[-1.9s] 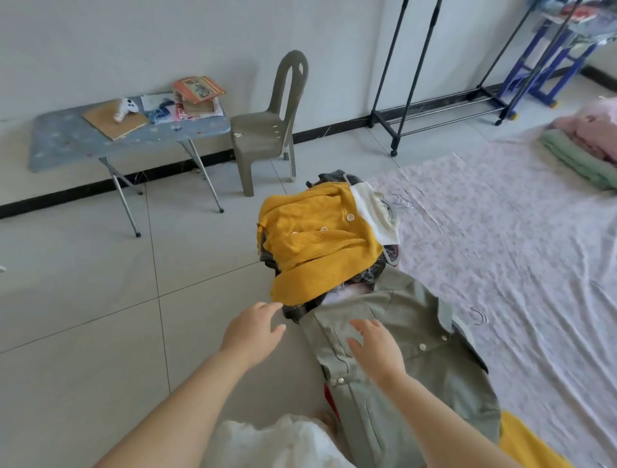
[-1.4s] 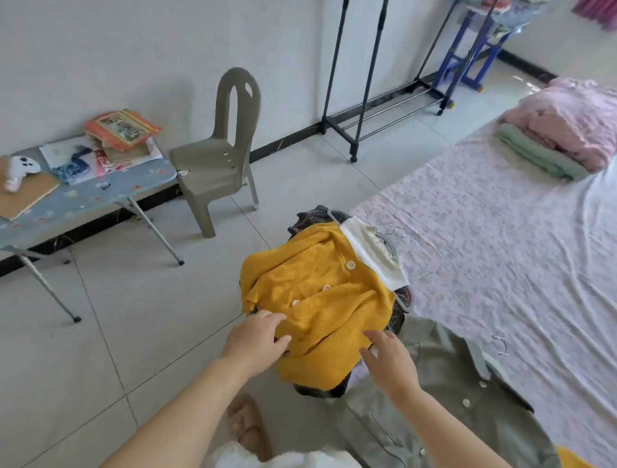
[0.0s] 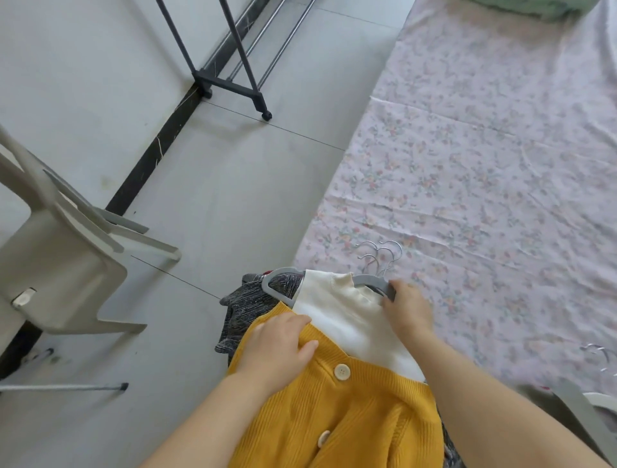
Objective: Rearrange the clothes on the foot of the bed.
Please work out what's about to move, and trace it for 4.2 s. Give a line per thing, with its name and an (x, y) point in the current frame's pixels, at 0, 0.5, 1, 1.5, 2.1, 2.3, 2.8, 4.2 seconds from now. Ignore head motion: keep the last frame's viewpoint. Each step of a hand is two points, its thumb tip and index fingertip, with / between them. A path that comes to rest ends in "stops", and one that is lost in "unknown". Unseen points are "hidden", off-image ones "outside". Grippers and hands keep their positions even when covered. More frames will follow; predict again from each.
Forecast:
yellow cardigan with white top on hanger: (337, 396) (328, 440) outside outside hidden hidden hidden outside
left hand: (317, 332)/(311, 307) (342, 364)/(343, 316) outside unknown
right hand: (388, 294)/(387, 286) (383, 383)/(378, 370) outside unknown

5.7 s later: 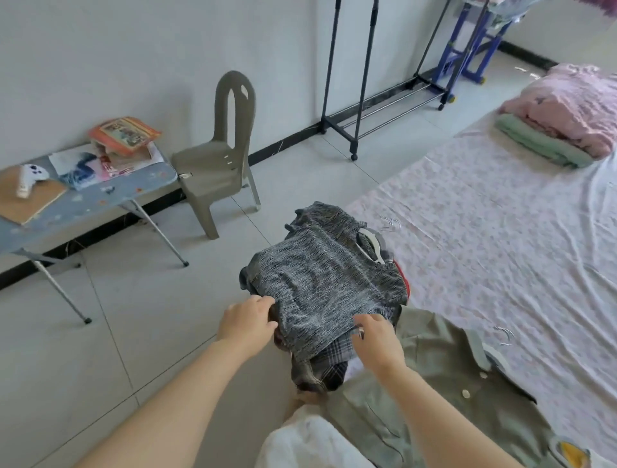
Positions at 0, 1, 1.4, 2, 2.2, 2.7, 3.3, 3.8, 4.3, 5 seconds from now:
dark gray heathered top on hanger: (323, 280) (325, 299) (324, 306) (324, 291) (326, 283) (335, 311) outside outside (442, 456) (427, 433)
left hand: (276, 314)/(274, 294) (336, 233)/(339, 224) (341, 234)/(345, 226) (354, 216)/(362, 207) (362, 205)/(373, 197) (363, 244)/(380, 236) (434, 442)/(460, 436) outside (552, 392)/(561, 385) (496, 349)/(499, 332)
right hand: (355, 331)/(353, 312) (373, 238)/(379, 237) (371, 245)/(377, 245) (371, 231)/(370, 231) (375, 221)/(373, 217) (388, 267)/(400, 258) outside outside (594, 453)/(606, 429) (529, 388)/(533, 377)

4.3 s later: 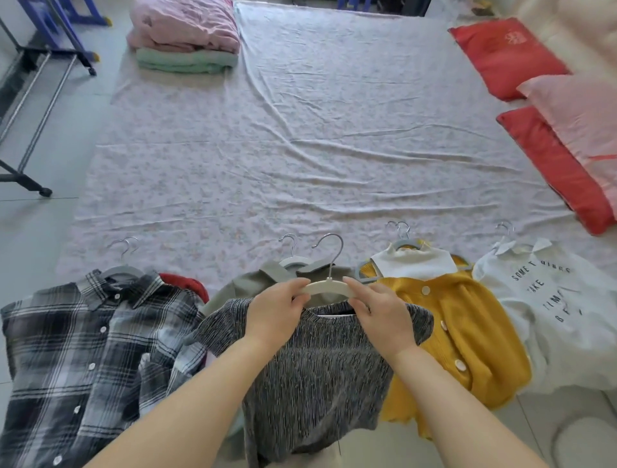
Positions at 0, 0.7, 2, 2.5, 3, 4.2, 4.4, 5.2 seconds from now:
dark gray heathered top on hanger: (318, 376) (312, 351) (311, 305) stops
black and white plaid shirt on hanger: (92, 367) (92, 367) (92, 367) (92, 367) (109, 358) outside outside outside
left hand: (306, 289)/(308, 275) (281, 269)/(274, 253) (74, 326)/(71, 305) (39, 313)/(38, 296) (69, 311)/(69, 295) outside outside outside
right hand: (351, 299)/(345, 276) (318, 269)/(316, 257) (156, 313)/(160, 299) (113, 282)/(121, 274) (128, 273)/(133, 264) outside outside outside

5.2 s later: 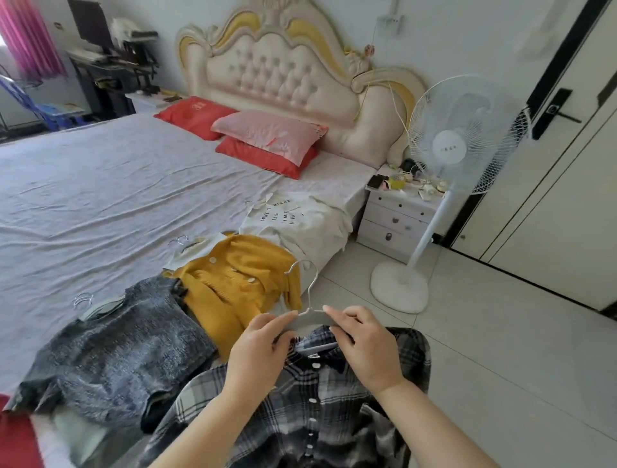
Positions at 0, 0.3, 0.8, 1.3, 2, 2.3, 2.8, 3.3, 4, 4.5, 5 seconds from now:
black and white plaid shirt on hanger: (310, 405) (340, 334) (357, 255) (344, 197) (300, 188) (289, 199) (291, 210) (276, 221) (276, 221) hidden hidden
left hand: (291, 330)/(296, 310) (331, 261)/(335, 247) (348, 195)/(350, 186) (328, 155)/(326, 147) (273, 153)/(270, 148) (259, 165)/(252, 163) (259, 179)/(252, 181) (255, 179)/(243, 181) (266, 281)/(250, 294) (230, 374)/(207, 400) outside
right hand: (332, 333)/(326, 308) (363, 265)/(359, 247) (370, 198)/(365, 184) (345, 152)/(339, 143) (285, 148)/(278, 145) (268, 162)/(262, 161) (274, 177)/(267, 177) (267, 177)/(257, 177) (256, 245)/(239, 250) (213, 315)/(188, 325) (78, 401)/(41, 421)

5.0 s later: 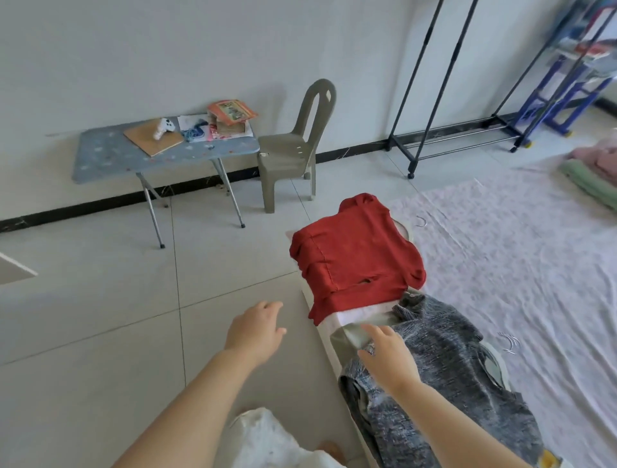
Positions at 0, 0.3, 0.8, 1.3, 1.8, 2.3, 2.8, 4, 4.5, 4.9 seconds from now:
red knit sweater on hanger: (357, 256) (357, 256) (357, 256) (357, 256) (353, 271) (356, 262) (345, 234) (291, 441) outside outside
left hand: (284, 321)/(280, 296) (282, 246)/(283, 231) (317, 200)/(324, 190) (359, 193)/(365, 188) (368, 206)/(374, 202) (378, 200)/(384, 196) (362, 183)/(372, 179) (330, 403)/(340, 415) outside outside
right hand: (363, 347)/(361, 320) (346, 284)/(355, 265) (354, 243)/(367, 232) (388, 223)/(397, 220) (403, 232)/(411, 233) (404, 225)/(406, 225) (374, 186)/(376, 177) (311, 466)/(338, 465) outside outside

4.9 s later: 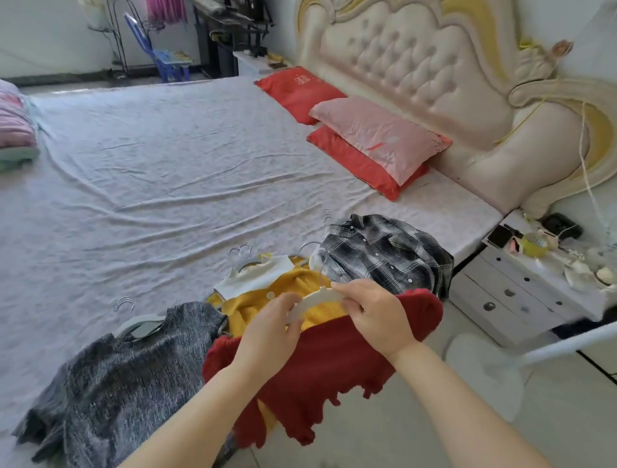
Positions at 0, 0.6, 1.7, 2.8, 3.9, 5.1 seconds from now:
dark gray heathered top on hanger: (125, 391) (125, 391) (125, 391) (158, 382) (98, 420) outside
red knit sweater on hanger: (323, 362) (296, 314) (290, 297) stops
olive green button shirt on hanger: outside outside outside (42, 419) outside outside
left hand: (300, 314)/(304, 298) (261, 235)/(261, 228) (199, 281)/(187, 271) (110, 337)/(101, 327) (22, 369)/(26, 362) outside
right hand: (342, 300)/(334, 285) (289, 225)/(278, 219) (236, 270)/(229, 262) (136, 321)/(147, 321) (46, 356)/(47, 346) outside

